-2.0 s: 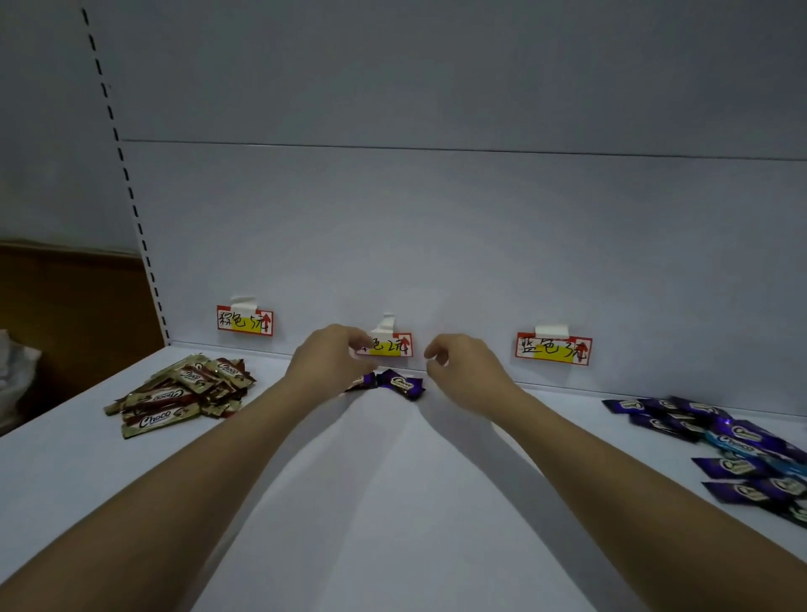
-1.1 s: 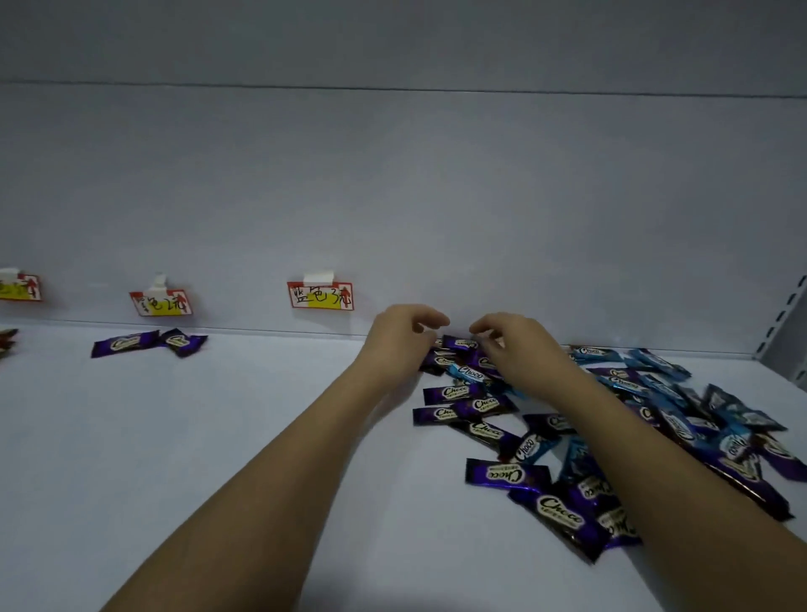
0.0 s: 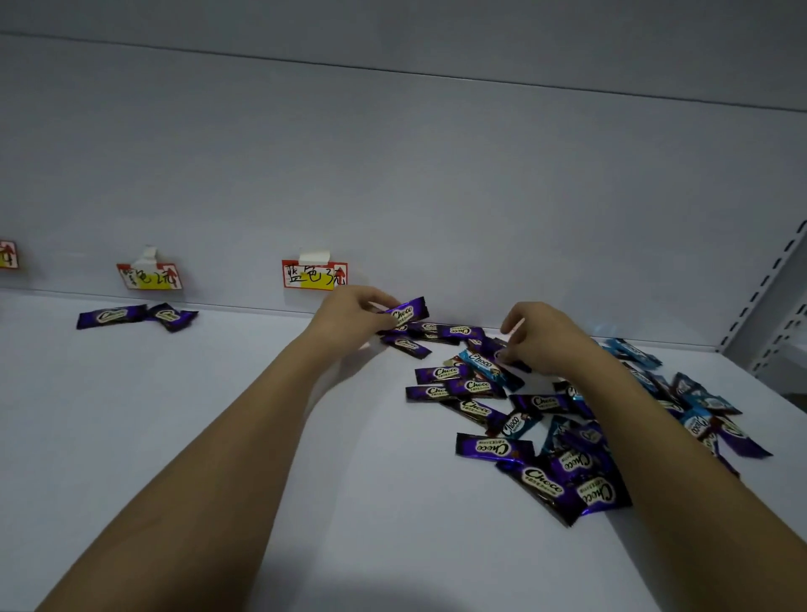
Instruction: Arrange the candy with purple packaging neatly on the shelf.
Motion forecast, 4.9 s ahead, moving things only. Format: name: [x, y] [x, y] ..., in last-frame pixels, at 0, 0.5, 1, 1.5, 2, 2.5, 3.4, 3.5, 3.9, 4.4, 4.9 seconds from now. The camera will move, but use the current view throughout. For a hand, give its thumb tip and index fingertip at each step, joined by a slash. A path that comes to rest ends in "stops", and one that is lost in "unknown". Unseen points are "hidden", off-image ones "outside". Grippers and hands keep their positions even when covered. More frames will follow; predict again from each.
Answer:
purple Choco candy bars: [405, 314] [410, 352] [408, 357] [410, 325] [344, 312] [118, 340] [90, 330] stops
purple Choco candy bars: [489, 348] [453, 341] [464, 346] [470, 325] [415, 314] [208, 345] [160, 328] stops
gold and brown candy bar: hidden hidden hidden hidden hidden hidden hidden hidden hidden [457, 362] [481, 379]
left hand: [397, 315]/[401, 304] [406, 339]/[409, 342] [408, 356]/[409, 337] [413, 321]/[409, 316] [333, 321]/[337, 301] [86, 357]/[87, 334] [110, 308]/[116, 289] [144, 307]/[149, 287] [332, 326]/[333, 305] [432, 344]/[437, 345] [404, 365]/[412, 357]
right hand: [497, 352]/[501, 334] [464, 339]/[455, 334] [463, 350]/[464, 326] [467, 318]/[464, 318] [419, 312]/[402, 309] [210, 350]/[214, 336] [177, 315]/[185, 306] [187, 322]/[198, 308] [383, 322]/[381, 313] [481, 335]/[470, 331] [489, 367]/[483, 362]

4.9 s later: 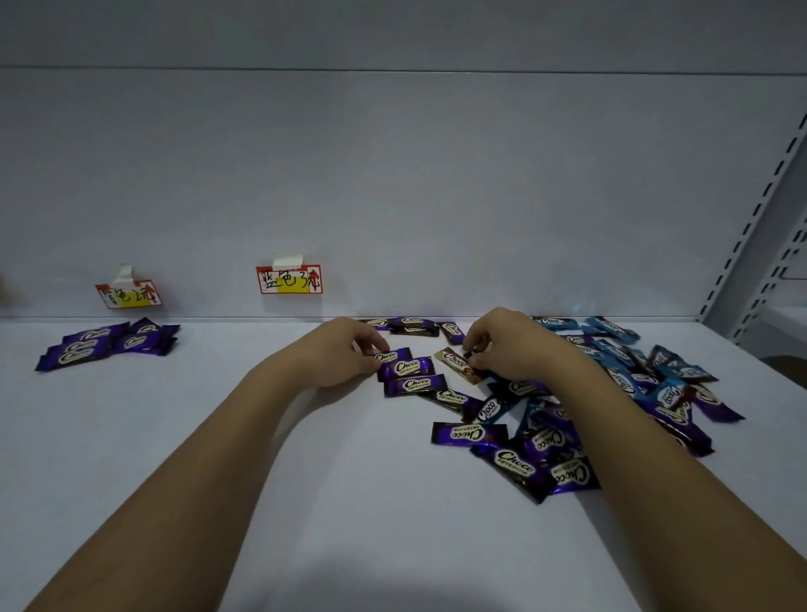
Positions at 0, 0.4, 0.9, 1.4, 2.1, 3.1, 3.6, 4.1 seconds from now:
gold and brown candy bar: [459, 366] [443, 354] [370, 310] [16, 351] outside hidden hidden hidden
left hand: [382, 358]/[391, 350] [390, 362]/[402, 354] [327, 327]/[328, 320] outside outside [359, 326]/[371, 320] [364, 324]/[368, 319] [369, 331]/[383, 336]
right hand: [465, 353]/[461, 349] [449, 360]/[452, 351] [368, 318]/[366, 307] [42, 352]/[25, 346] outside [445, 309]/[434, 315] [462, 337]/[460, 331] [448, 326]/[445, 328]

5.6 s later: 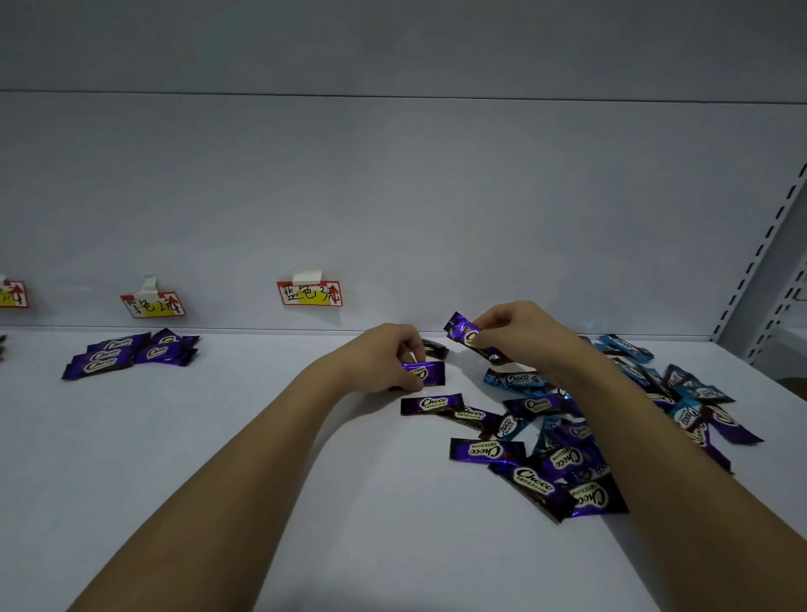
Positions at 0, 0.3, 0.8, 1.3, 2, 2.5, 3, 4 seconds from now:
purple Choco candy bars: [422, 374] [357, 346] [113, 392] [95, 366] [91, 366] stops
purple Choco candy bar: [473, 337] [435, 327] [231, 372] [154, 358] stops
purple Choco candy bars: [434, 348] [434, 348] [434, 348] [434, 348] [434, 348] [434, 348] [434, 348] [408, 321]
left hand: [423, 384]/[422, 362] [355, 347]/[362, 339] [94, 400]/[109, 378] [74, 366]/[86, 350] [157, 325]/[163, 309] [432, 409]/[424, 380] [493, 427]/[502, 400] [396, 318]/[409, 318]
right hand: [475, 337]/[469, 334] [445, 330]/[433, 326] [231, 377]/[231, 368] [153, 357]/[155, 350] [200, 328]/[213, 322] [463, 372]/[466, 355] [544, 473]/[558, 408] [520, 355]/[516, 344]

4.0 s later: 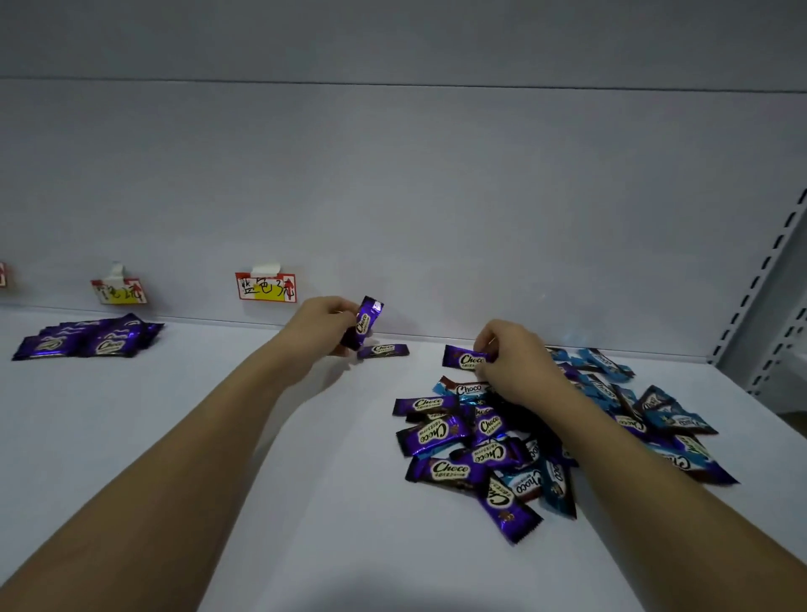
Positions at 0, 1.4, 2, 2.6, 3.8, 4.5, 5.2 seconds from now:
purple Choco candy bars: [363, 322] [390, 351] [383, 358] [402, 328] [32, 355] hidden hidden
purple Choco candy bars: [468, 360] [518, 393] [494, 375] [478, 338] [76, 352] [63, 357] [45, 366]
left hand: [349, 318]/[364, 319] [384, 346]/[383, 342] [385, 353]/[383, 344] [398, 330]/[407, 319] [15, 354]/[25, 340] [75, 283]/[101, 291] [488, 353]/[472, 353]
right hand: [481, 365]/[477, 353] [517, 389]/[528, 392] [487, 368]/[499, 384] [483, 340]/[471, 322] [114, 346]/[102, 343] [111, 312]/[145, 303] [571, 366]/[563, 372]

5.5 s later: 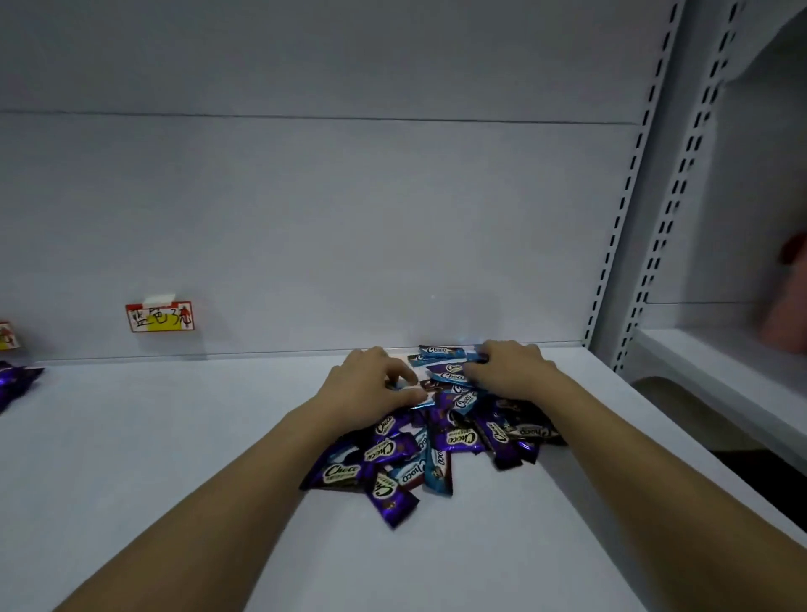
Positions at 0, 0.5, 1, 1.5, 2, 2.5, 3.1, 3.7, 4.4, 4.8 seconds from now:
purple Choco candy bars: [459, 439] [459, 439] [459, 439] [463, 437] [439, 403] [457, 434] [418, 388] [385, 341] [374, 348] [153, 388]
purple Choco candy bars: [498, 438] [498, 438] [498, 438] [485, 403] [483, 367] [521, 360] [464, 375] [454, 404] [438, 337] [245, 371]
left hand: [429, 391]/[419, 380] [391, 366]/[394, 359] [452, 407]/[462, 398] [472, 422]/[468, 412] [446, 398]/[444, 396] [461, 426]/[460, 422] [418, 388]/[430, 365] [376, 330]/[390, 347] [366, 353]/[382, 337] [153, 389]/[159, 383]
right hand: [462, 362]/[476, 354] [466, 335]/[449, 331] [475, 427]/[472, 402] [467, 393]/[469, 381] [476, 365]/[465, 334] [510, 329]/[488, 343] [465, 378]/[456, 369] [455, 408]/[446, 394] [438, 335]/[431, 330] [249, 379]/[236, 367]

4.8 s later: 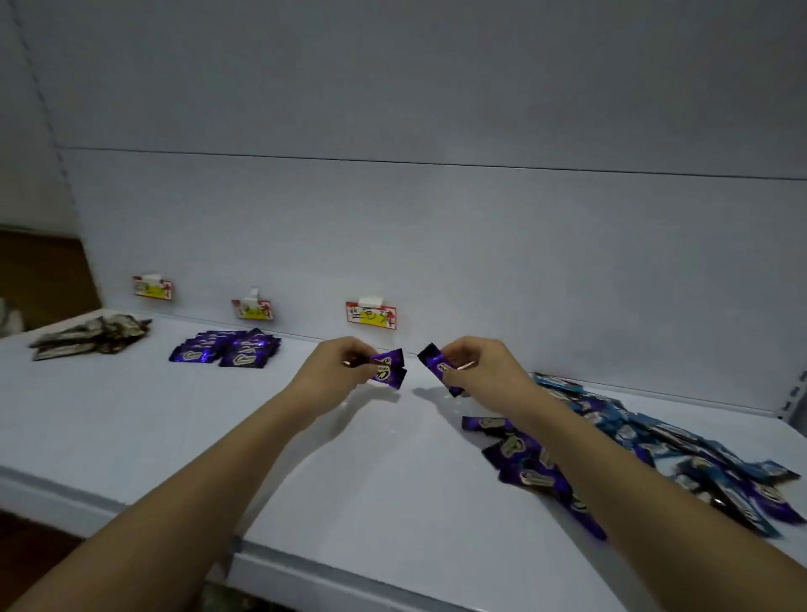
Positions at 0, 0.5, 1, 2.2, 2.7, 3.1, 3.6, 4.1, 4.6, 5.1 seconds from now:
purple Choco candy bars: [383, 368] [182, 341] [197, 338] [240, 344] hidden hidden hidden hidden hidden hidden
purple Choco candy bars: [441, 368] [262, 344] [245, 341] [245, 341] hidden hidden hidden hidden hidden hidden
purple Choco candy bars: hidden hidden hidden [480, 421] [487, 425] [506, 413] [515, 448] [474, 371] stops
purple Choco candy bars: [541, 452] [541, 452] [541, 452] [541, 452] [544, 450] [556, 413] [559, 412] [523, 475] [514, 481] [531, 396]
left hand: [373, 368]/[377, 364] [182, 341]/[181, 331] [212, 333]/[208, 324] [505, 370]/[512, 366] [493, 433]/[502, 418] [510, 421]/[508, 412] [521, 453]/[526, 431] [485, 362]/[483, 360] [486, 364]/[486, 357] [477, 370]/[487, 354]
right hand: [444, 376]/[437, 364] [262, 348]/[261, 337] [260, 323]/[262, 324] [535, 372]/[527, 376] [539, 448]/[536, 433] [556, 408]/[547, 400] [565, 412]/[557, 405] [528, 469]/[520, 463] [513, 485]/[510, 462] [528, 399]/[522, 390]

